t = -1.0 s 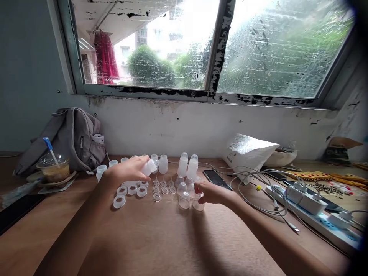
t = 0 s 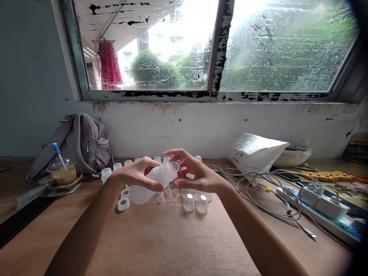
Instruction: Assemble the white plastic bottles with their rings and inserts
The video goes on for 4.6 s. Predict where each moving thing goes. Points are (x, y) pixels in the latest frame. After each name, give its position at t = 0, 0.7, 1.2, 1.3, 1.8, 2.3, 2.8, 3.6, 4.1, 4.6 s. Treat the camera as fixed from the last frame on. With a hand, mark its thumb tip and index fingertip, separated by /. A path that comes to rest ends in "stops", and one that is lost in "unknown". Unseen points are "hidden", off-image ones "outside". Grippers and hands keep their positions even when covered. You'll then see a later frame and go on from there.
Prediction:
white plastic bottle: (149, 186) (157, 182) (157, 178) (156, 178) (155, 178) (154, 175) (150, 157) (168, 164) (174, 169) (174, 167)
white screw ring: (169, 172) (170, 176) (169, 172) (168, 172) (168, 171) (170, 168) (169, 209) stops
clear silicone nipple: (176, 166) (176, 172) (176, 168) (175, 168) (175, 167) (176, 165) (170, 202) stops
left hand: (163, 191)/(162, 184) (168, 193)/(159, 185) (168, 190)/(160, 183) (167, 189)/(160, 182) (166, 188)/(161, 178) (163, 183)/(159, 174) (159, 162)/(152, 154) (158, 173)/(156, 158) (157, 171)/(157, 165) (158, 173)/(158, 170)
right hand: (175, 182)/(167, 159) (181, 168)/(187, 174) (181, 167)/(181, 168) (181, 166)/(180, 167) (178, 167)/(178, 166) (178, 164)/(181, 166) (173, 197)/(172, 200) (174, 158)/(174, 158) (178, 163)/(177, 164) (168, 173)/(171, 173)

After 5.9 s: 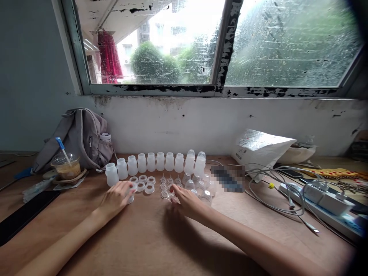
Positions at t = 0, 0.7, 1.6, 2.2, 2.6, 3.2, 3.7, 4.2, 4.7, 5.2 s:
white plastic bottle: (189, 166) (189, 166) (188, 166) (189, 165) (170, 215) (159, 205) (163, 205) (167, 212) (172, 227) (173, 229)
clear dome cap: (191, 153) (191, 153) (190, 153) (195, 162) (191, 213) (212, 180) (217, 199) stops
white screw ring: (190, 158) (190, 158) (189, 158) (192, 163) (183, 214) (169, 195) (171, 196) (178, 206) (185, 223) (187, 226)
clear silicone nipple: hidden hidden hidden hidden (189, 213) (176, 192) (177, 193) (183, 203) (191, 222) (194, 225)
left hand: (133, 191)/(135, 189) (121, 190)/(121, 191) (123, 189)/(122, 188) (153, 192)/(155, 181) (166, 227)/(167, 208) (155, 204)/(155, 211) (158, 204)/(157, 212) (165, 221)/(162, 216) (166, 239)/(169, 217) (167, 241)/(172, 218)
right hand: (174, 199)/(171, 194) (176, 196)/(173, 194) (188, 155)/(189, 149) (191, 165)/(191, 159) (191, 214)/(188, 208) (212, 185)/(210, 176) (217, 201)/(217, 193) (195, 209)/(191, 204) (187, 226)/(183, 219) (188, 230)/(185, 222)

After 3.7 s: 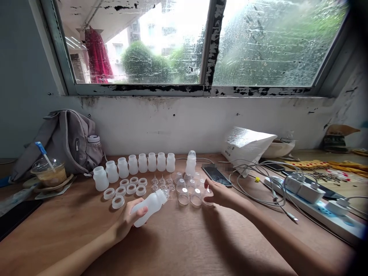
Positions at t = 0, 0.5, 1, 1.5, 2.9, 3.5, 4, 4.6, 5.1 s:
white plastic bottle: (147, 209) (152, 215) (157, 230) (158, 232) (155, 227) (153, 226) (148, 207) (144, 198) (176, 157)
white screw ring: (161, 197) (167, 207) (174, 224) (177, 227) (175, 223) (173, 218) (176, 205) (162, 219) (162, 219)
clear silicone nipple: (167, 193) (173, 203) (181, 221) (183, 225) (182, 221) (181, 215) (183, 204) (162, 214) (162, 214)
left hand: (148, 207)/(147, 214) (154, 223)/(152, 219) (156, 241)/(159, 219) (157, 244)/(161, 220) (158, 239)/(156, 229) (157, 228)/(153, 226) (148, 205)/(149, 211) (144, 200)/(147, 195) (148, 205)/(148, 199)
right hand: (207, 198)/(206, 191) (184, 209)/(181, 203) (176, 227)/(173, 220) (177, 231)/(175, 222) (180, 234)/(173, 222) (183, 208)/(186, 218) (186, 203)/(187, 205) (154, 186)/(158, 183) (181, 152)/(182, 152)

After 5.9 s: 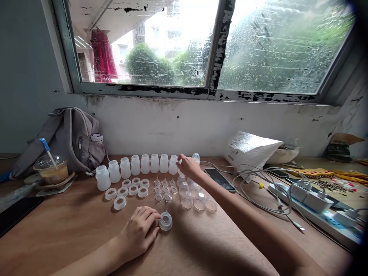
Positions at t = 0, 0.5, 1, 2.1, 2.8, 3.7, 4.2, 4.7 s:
white screw ring: (166, 222) (159, 227) (156, 231) (150, 223) (133, 203) stops
clear silicone nipple: (166, 217) (163, 223) (159, 229) (157, 228) (156, 226) (176, 198) stops
left hand: (156, 228)/(162, 221) (159, 235)/(163, 219) (162, 237)/(160, 228) (150, 230)/(158, 214) (132, 207)/(133, 204) (134, 206)/(139, 190) stops
right hand: (177, 165)/(178, 163) (163, 225)/(162, 224) (163, 233)/(159, 231) (164, 232)/(156, 224) (164, 223)/(160, 222) (180, 191)/(179, 194) (178, 190)/(179, 194) (179, 190)/(177, 192)

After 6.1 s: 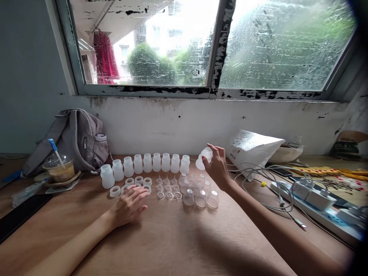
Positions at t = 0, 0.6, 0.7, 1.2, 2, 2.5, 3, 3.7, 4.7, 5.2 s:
white plastic bottle: (202, 161) (157, 225) (158, 225) (157, 224) (145, 217) (178, 195) (168, 194) (164, 191) (163, 189) (163, 188)
clear dome cap: (209, 153) (182, 221) (183, 222) (184, 221) (221, 211) stops
white screw ring: (206, 156) (173, 221) (173, 222) (175, 222) (163, 205) (189, 187) (189, 181) (179, 186) (177, 181) (178, 181)
clear silicone nipple: hidden (180, 221) (180, 222) (181, 221) (168, 202) (180, 191) (195, 177) (185, 184) (183, 178) (184, 179)
left hand: (144, 206)/(151, 195) (159, 236)/(164, 212) (160, 236)/(165, 211) (161, 233)/(163, 214) (151, 203)/(153, 215) (179, 205)/(179, 187) (173, 190)/(181, 203) (170, 200)/(162, 199) (170, 197)/(165, 189) (168, 198)/(165, 188)
right hand: (203, 157)/(206, 147) (178, 223)/(175, 209) (179, 225)/(174, 213) (182, 224)/(175, 213) (219, 213)/(217, 202) (189, 181)/(189, 191) (192, 188)/(185, 170) (186, 181)/(187, 187) (187, 179)/(185, 180) (188, 175)/(188, 179)

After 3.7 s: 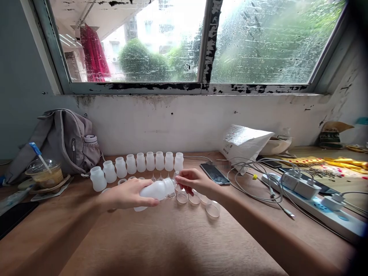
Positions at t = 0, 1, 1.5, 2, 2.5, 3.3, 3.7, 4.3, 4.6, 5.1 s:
white plastic bottle: (152, 192) (151, 190) (151, 189) (149, 183) (154, 186) (188, 164) stops
white screw ring: (168, 186) (166, 180) (168, 181) (172, 206) (170, 214) (170, 213) (167, 196) (154, 182) (154, 183) (151, 184)
clear silicone nipple: (175, 182) (173, 177) (174, 177) (173, 200) (171, 209) (170, 209) (167, 193) (159, 181) (160, 183) (161, 184)
left hand: (159, 201)/(152, 199) (160, 197)/(156, 189) (158, 198)/(156, 187) (152, 191)/(146, 184) (159, 195)/(154, 185) (173, 214)/(171, 208) (165, 194)/(167, 191) (155, 181)/(157, 180) (155, 184)/(157, 184) (155, 184)/(159, 183)
right hand: (177, 179)/(179, 185) (178, 177)/(176, 178) (179, 173)/(180, 177) (172, 196)/(175, 197) (169, 186)/(167, 187) (192, 158)/(191, 158) (185, 154)/(185, 153) (155, 192)/(154, 182) (155, 196)/(155, 185) (161, 195)/(157, 185)

